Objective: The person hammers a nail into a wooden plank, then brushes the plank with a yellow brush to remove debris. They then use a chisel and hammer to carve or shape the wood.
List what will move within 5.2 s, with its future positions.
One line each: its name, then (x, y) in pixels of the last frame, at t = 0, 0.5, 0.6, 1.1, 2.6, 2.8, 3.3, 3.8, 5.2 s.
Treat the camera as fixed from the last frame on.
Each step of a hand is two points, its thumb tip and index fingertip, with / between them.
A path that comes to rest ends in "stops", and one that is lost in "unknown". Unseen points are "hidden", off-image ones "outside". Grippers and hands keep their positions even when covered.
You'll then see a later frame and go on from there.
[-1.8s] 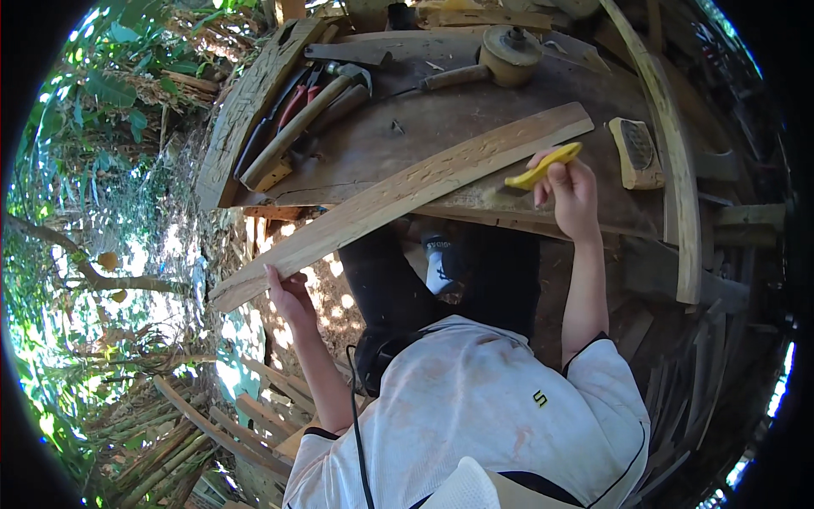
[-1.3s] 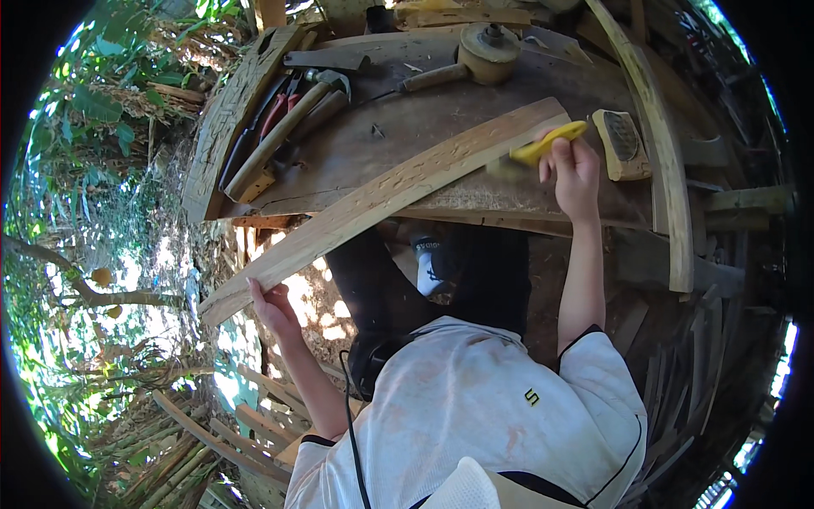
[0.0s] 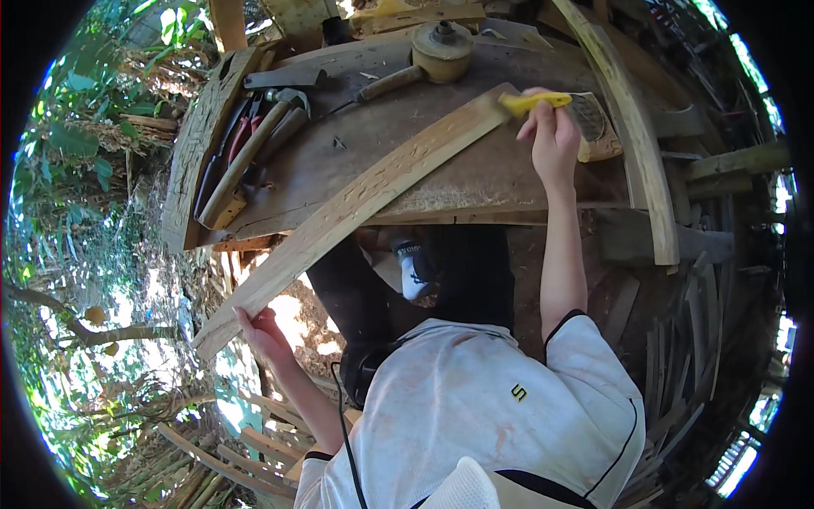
long carved wooden plank: (352, 206) (358, 202) (363, 200) (344, 214) (338, 221) (341, 219) (352, 206) stops
yellow-handled paintbrush: (525, 103) (444, 154) (465, 128) (321, 255) (325, 232) (356, 225) (388, 178) (411, 150) (500, 89)
left hand: (233, 309)/(241, 298) (247, 301)/(257, 289) (251, 301)/(263, 287) (242, 322)/(259, 301) (241, 355)/(265, 309) (246, 335)/(273, 301) (259, 305)/(279, 294) (243, 310)/(255, 301) (232, 315)/(241, 302)
right hand: (527, 102)/(517, 102) (460, 149)/(443, 147) (465, 138)/(456, 130) (341, 273)/(321, 267) (346, 246)/(336, 247) (372, 221)/(360, 224) (404, 184)/(390, 189) (431, 146)/(416, 152) (513, 89)/(497, 94)

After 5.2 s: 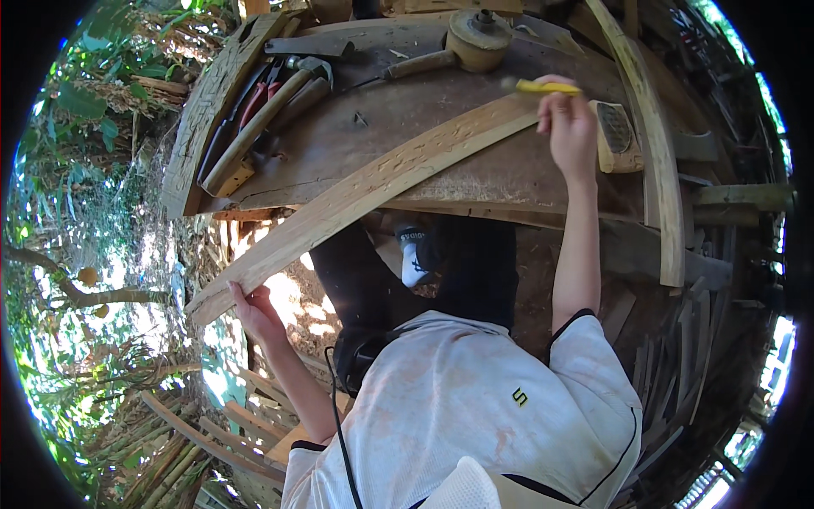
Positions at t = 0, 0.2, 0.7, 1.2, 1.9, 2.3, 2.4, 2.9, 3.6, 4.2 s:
long carved wooden plank: (369, 187) (374, 185) (372, 185) (373, 181) (362, 190) (377, 174) (387, 164) (411, 147) stops
yellow-handled paintbrush: (537, 87) (552, 95) (520, 110) (312, 246) (287, 272) (577, 141) (603, 140) (552, 134) stops
claw hammer with wooden handle: (258, 123) (258, 123) (258, 123) (258, 123) (258, 123) (258, 123) (258, 123) (258, 123) (273, 106) (267, 112)
left hand: (228, 286)/(238, 273) (229, 280)/(241, 272) (232, 278)/(244, 274) (241, 272)/(255, 261) (241, 304)/(273, 264) (253, 255)/(287, 249) (262, 243)/(300, 246) (321, 217)/(336, 233) (263, 126)/(241, 115) (263, 134)/(238, 142)
right hand: (551, 89)/(532, 90) (562, 91)/(546, 91) (544, 97)/(530, 97) (323, 275)/(312, 262) (298, 273)/(286, 264) (584, 151)/(576, 135) (589, 159)/(592, 137) (565, 163)/(560, 150) (555, 166)/(553, 155) (556, 166)/(553, 155)

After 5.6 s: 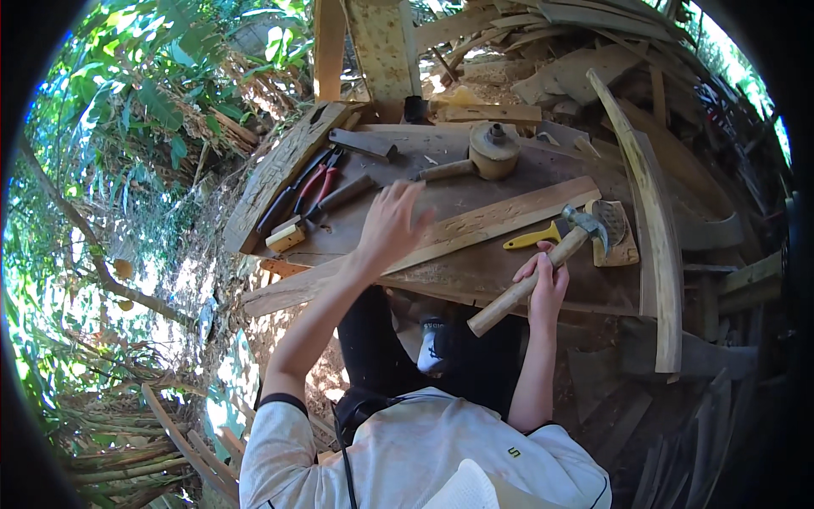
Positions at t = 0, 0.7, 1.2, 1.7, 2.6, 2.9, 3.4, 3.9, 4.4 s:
long carved wooden plank: (430, 242) (430, 242) (430, 242) (430, 242) (430, 242) (430, 242) (430, 242) (418, 241) (414, 225)
chisel with dark wooden handle: (327, 205) (352, 184) (343, 188) (376, 239) (335, 190) stops
chisel with light brown wooden handle: (430, 173) (430, 173) (430, 173) (430, 173) (430, 173) (410, 180) (416, 265) (354, 272) (340, 260)
left hand: (432, 213)/(422, 186) (364, 188)/(352, 177) (365, 188)/(364, 164) (385, 235)/(399, 211) (385, 176)/(393, 157) (453, 177)/(452, 162) (440, 277)/(450, 247) (371, 277)/(371, 246) (355, 257)/(349, 229)
right hand: (541, 252)/(537, 243) (539, 252)/(534, 242) (536, 252)/(532, 242) (538, 252)/(532, 242) (535, 253)/(530, 242) (532, 252)/(529, 238) (540, 254)/(536, 239) (537, 248)/(534, 229) (546, 251)/(550, 233)

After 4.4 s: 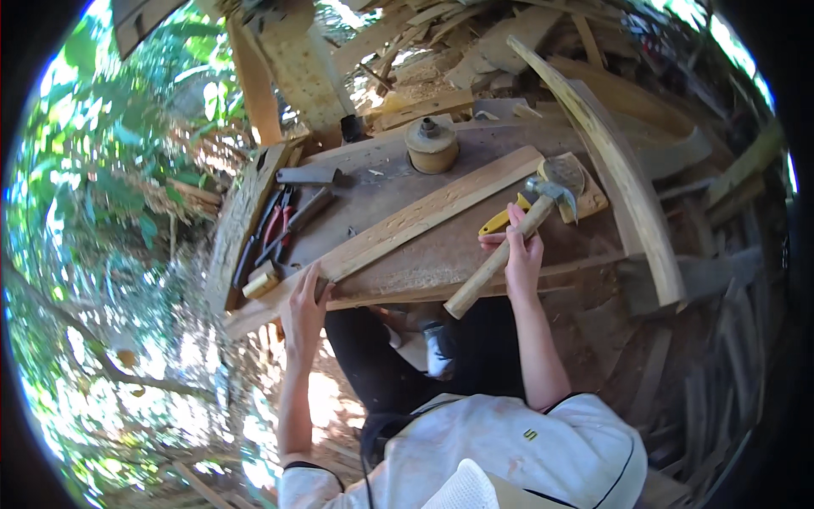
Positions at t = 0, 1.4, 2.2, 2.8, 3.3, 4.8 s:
long carved wooden plank: (379, 239) (390, 220) stops
claw hammer with wooden handle: (504, 252) (521, 246) (520, 267) (564, 313) (567, 326) (560, 325)
chisel with light brown wooden handle: (315, 293) (490, 221) (491, 226) (495, 228) (510, 221) (500, 208)
left hand: (331, 286)/(317, 261) (523, 259)/(513, 246) (528, 271)/(515, 251) (525, 264)/(516, 255) (541, 260)/(529, 248) (530, 238)/(525, 231)
right hand: (512, 225)/(512, 206) (517, 230)/(522, 215) (535, 234)/(536, 215) (575, 320)/(557, 304) (585, 333)/(558, 317) (563, 343)/(552, 313)

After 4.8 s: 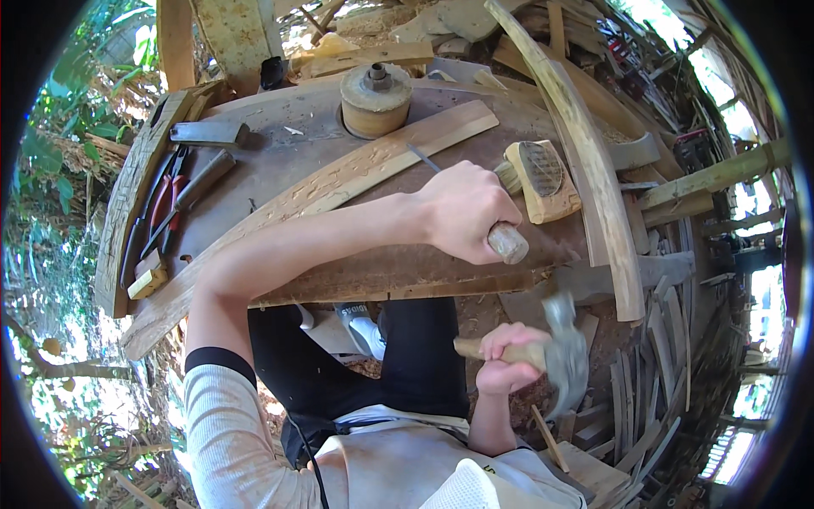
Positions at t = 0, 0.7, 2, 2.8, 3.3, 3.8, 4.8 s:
claw hammer with wooden handle: (524, 351) (517, 353) (490, 339) (487, 354) (496, 342) (486, 353) (491, 348)
chisel with light brown wooden handle: (460, 197) (457, 206) (450, 210) (448, 213) (446, 214) (445, 216) (450, 186)
left hand: (494, 240)/(489, 231) (487, 251)/(481, 242) (476, 260)/(475, 250) (470, 262)/(468, 249) (461, 267)/(464, 251) (460, 269)/(462, 254) (495, 213)/(484, 214)
right hand: (531, 379)/(512, 332) (528, 378)/(504, 336) (513, 367)/(490, 333) (505, 361)/(476, 344) (513, 346)/(482, 331) (502, 364)/(477, 338) (517, 354)/(482, 337)

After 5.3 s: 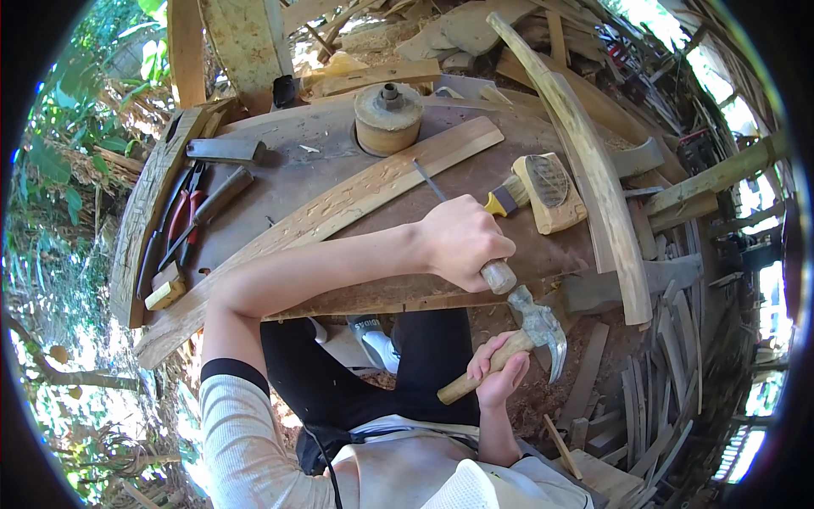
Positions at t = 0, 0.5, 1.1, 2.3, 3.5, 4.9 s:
claw hammer with wooden handle: (501, 358) (525, 397) (522, 397) (495, 372) (494, 356) (477, 341)
left hand: (488, 268)/(483, 258) (477, 274)/(472, 259) (477, 271)/(470, 255) (476, 280)/(469, 263) (472, 279)/(467, 263) (471, 246)/(467, 240)
right hand: (529, 357)/(494, 344) (537, 438)/(523, 386) (527, 444)/(515, 387) (480, 363)/(473, 363) (493, 366)/(482, 344) (471, 325)/(463, 333)

